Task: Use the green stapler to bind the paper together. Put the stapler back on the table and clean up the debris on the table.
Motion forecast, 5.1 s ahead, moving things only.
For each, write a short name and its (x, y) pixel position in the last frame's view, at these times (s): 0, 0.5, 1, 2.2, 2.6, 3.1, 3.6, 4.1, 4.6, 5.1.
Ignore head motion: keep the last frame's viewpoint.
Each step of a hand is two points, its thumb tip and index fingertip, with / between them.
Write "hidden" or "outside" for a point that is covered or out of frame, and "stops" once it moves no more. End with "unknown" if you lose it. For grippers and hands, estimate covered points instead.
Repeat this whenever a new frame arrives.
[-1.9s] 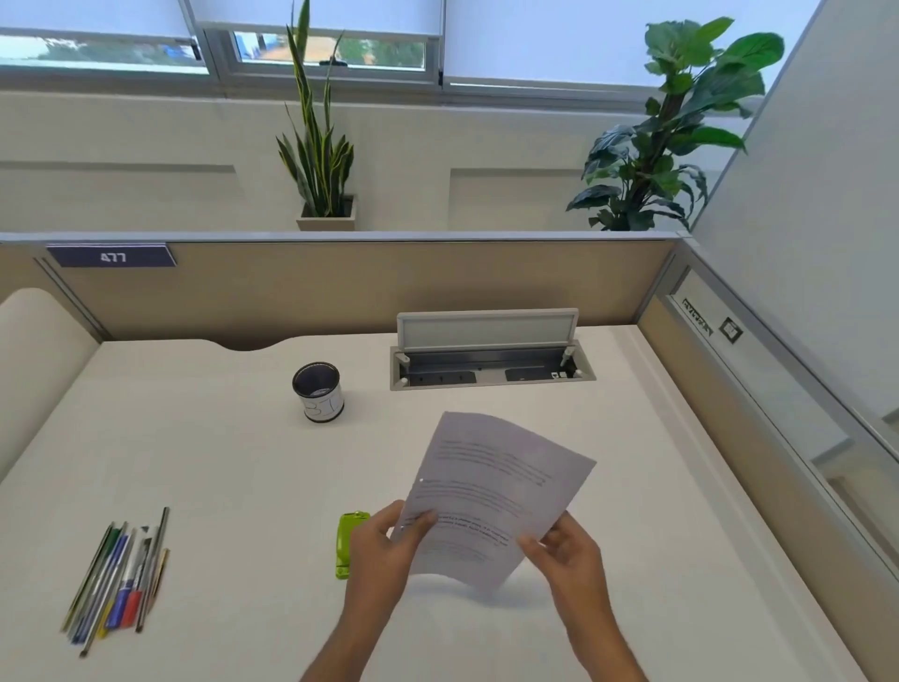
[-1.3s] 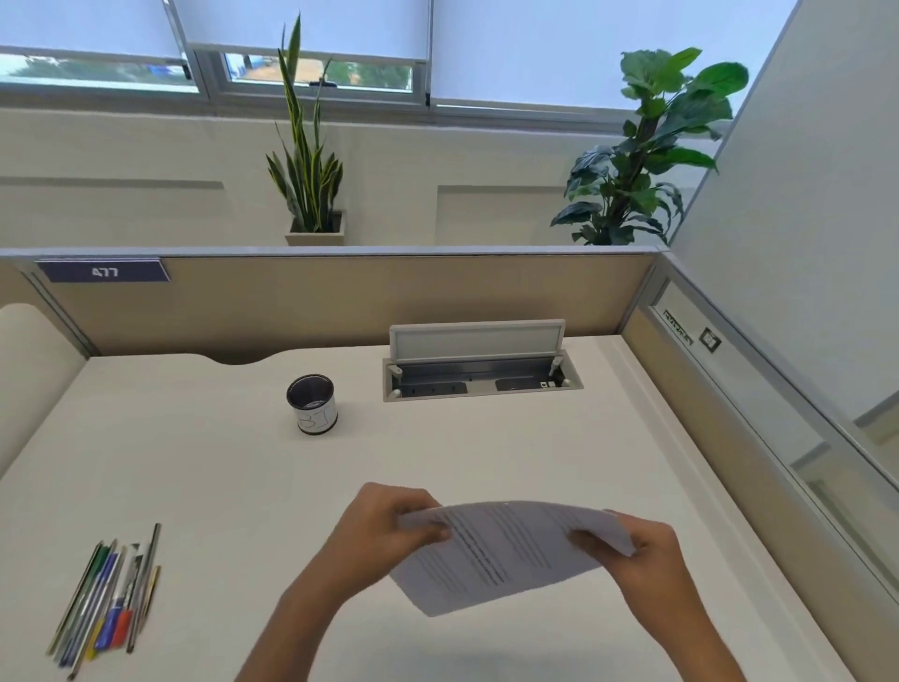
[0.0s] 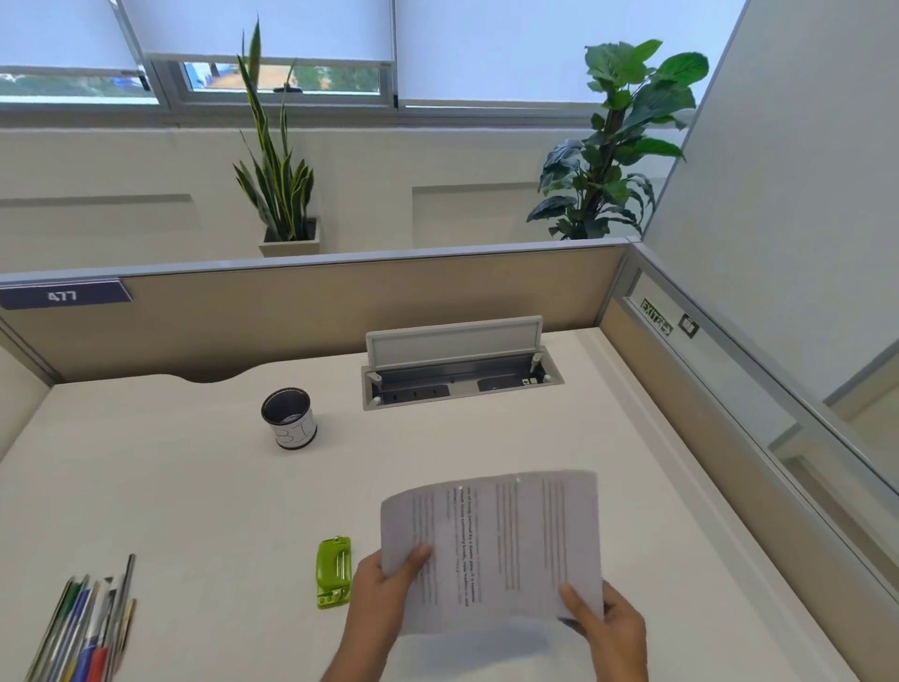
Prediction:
printed white paper sheets: (492, 550) (542, 546) (609, 565) (626, 521) stops
left hand: (433, 544)/(426, 556) (474, 544)/(464, 538) (553, 532)/(552, 536) (580, 514)/(574, 521) (574, 513)/(571, 520) (572, 516)/(566, 522) (505, 544)/(505, 549) (369, 573)/(361, 586) (325, 585)/(315, 536) (338, 595)/(332, 533)
right hand: (560, 595)/(566, 580) (573, 583)/(582, 554) (658, 571)/(658, 554) (665, 495)/(670, 489) (660, 505)/(668, 501) (659, 508)/(670, 504) (569, 539)/(576, 534) (409, 586)/(413, 583) (314, 601)/(343, 543) (319, 603)/(337, 534)

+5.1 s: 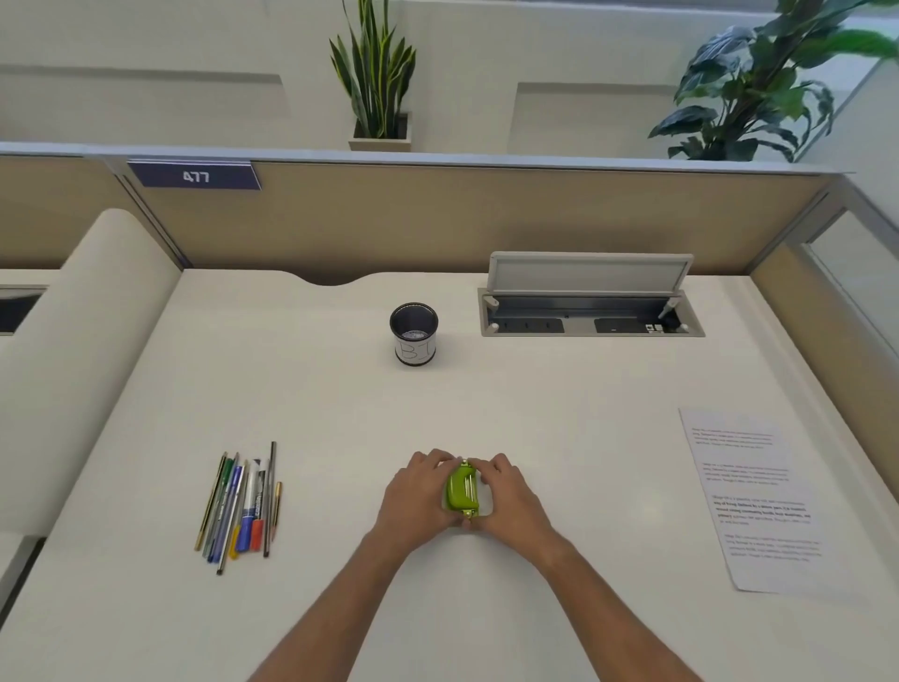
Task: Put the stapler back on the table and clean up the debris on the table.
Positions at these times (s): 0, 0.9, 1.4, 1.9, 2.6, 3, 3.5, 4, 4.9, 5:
green hole punch (stapler): (464, 489) (460, 485) (424, 480) (433, 494) (443, 478) (433, 476) (442, 478) (463, 473) (449, 484) (436, 481)
left hand: (471, 517)/(462, 457) (458, 502)/(457, 448) (426, 495)/(419, 457) (435, 503)/(427, 470) (437, 485)/(444, 478) (410, 483)/(444, 477) (447, 485)/(460, 483) (457, 475)/(458, 464) (453, 494)/(443, 470) (440, 490)/(434, 468)
right hand: (454, 521)/(467, 459) (460, 515)/(470, 458) (498, 528)/(488, 496) (442, 534)/(444, 491) (450, 520)/(443, 497) (462, 505)/(463, 472) (433, 510)/(430, 467) (478, 489)/(476, 469) (483, 514)/(478, 508) (483, 512)/(484, 512)

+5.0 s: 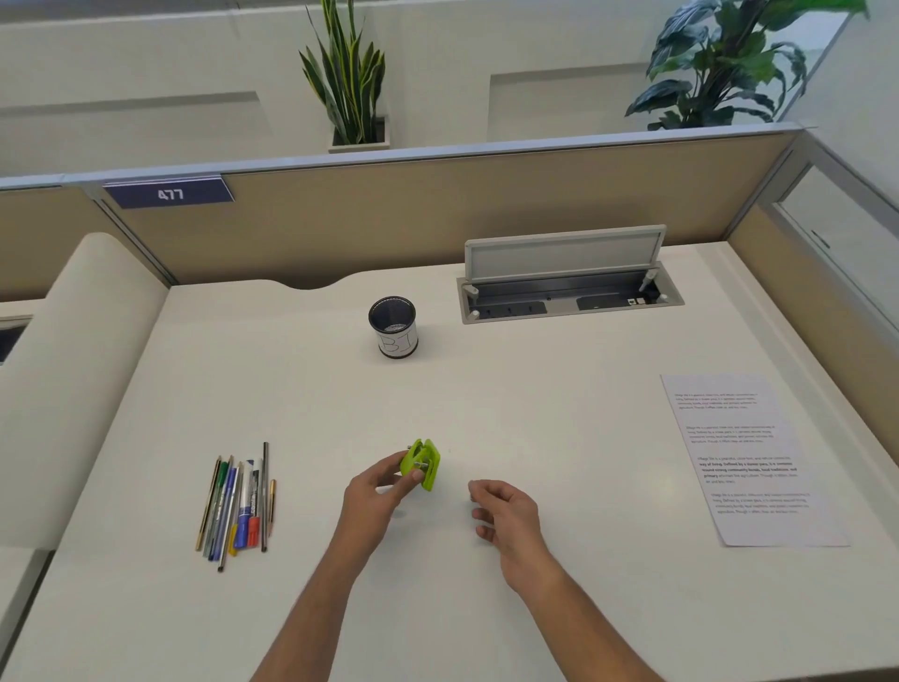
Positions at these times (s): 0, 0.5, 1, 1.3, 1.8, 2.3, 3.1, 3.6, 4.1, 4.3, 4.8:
green hole punch (stapler): (420, 464) (400, 473) (330, 485) (314, 491) stops
left hand: (420, 471)/(415, 451) (399, 490)/(388, 451) (324, 508)/(319, 453) (304, 513)/(304, 456) (307, 515)/(315, 461) (312, 519)/(305, 444) (416, 509)/(420, 491) (407, 510)/(408, 483) stops
right hand: (468, 490)/(470, 490) (464, 493)/(474, 484) (467, 493)/(462, 484) (355, 525)/(358, 479) (304, 523)/(309, 466) (331, 524)/(341, 451) (435, 499)/(471, 439) (453, 486)/(460, 440) (458, 470)/(460, 432) (447, 467)/(446, 450) (447, 482)/(463, 457)

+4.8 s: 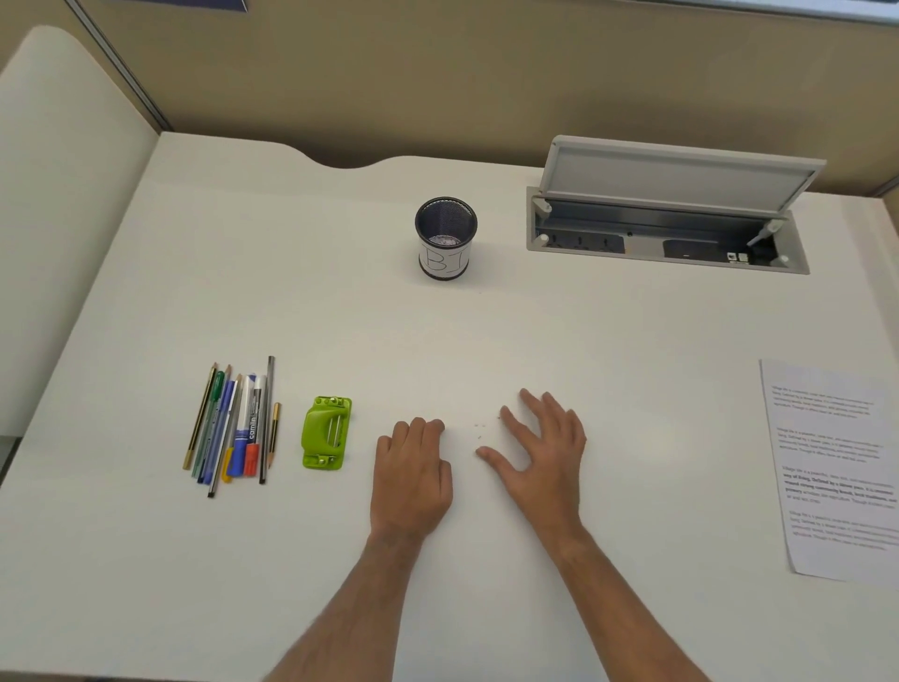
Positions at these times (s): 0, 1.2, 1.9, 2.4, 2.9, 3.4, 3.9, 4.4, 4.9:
left hand: (432, 466)/(437, 437) (443, 440)/(420, 391) stops
right hand: (484, 444)/(505, 415) (482, 417)/(486, 424) (474, 422)/(482, 430) (483, 412)/(483, 424) (492, 418)/(495, 425) (498, 420)/(486, 417) (484, 420)/(515, 397) (474, 431)/(478, 409) (478, 414)/(481, 420)

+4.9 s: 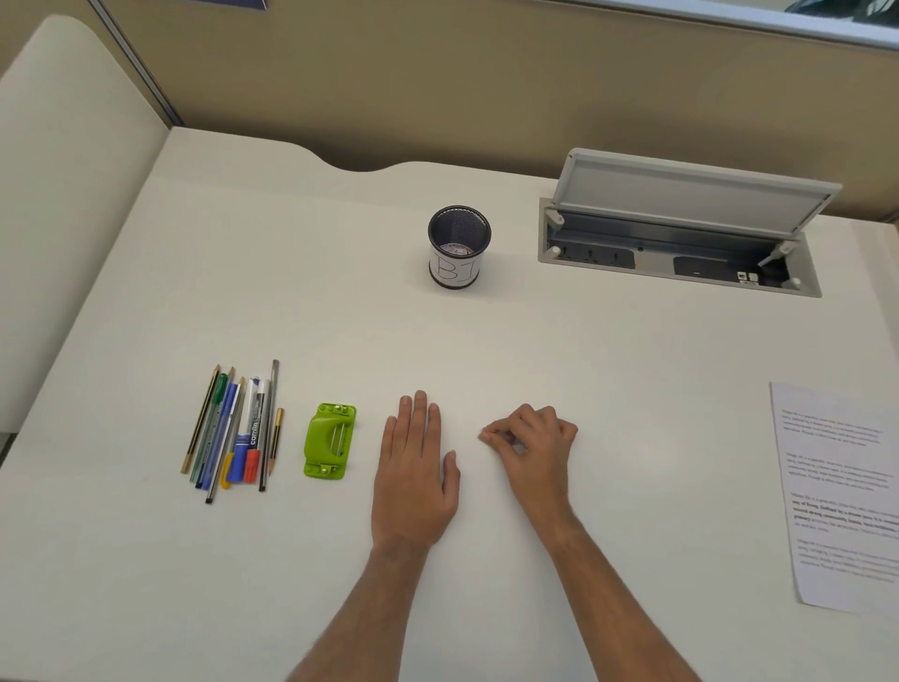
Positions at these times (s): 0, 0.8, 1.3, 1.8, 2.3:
tiny paper scraps: (482, 436) (499, 333) (463, 222) (457, 230) hidden
right hand: (485, 428)/(488, 434) (500, 332)/(500, 339) (466, 220)/(467, 228) (460, 228)/(460, 229) (468, 231)/(467, 237)

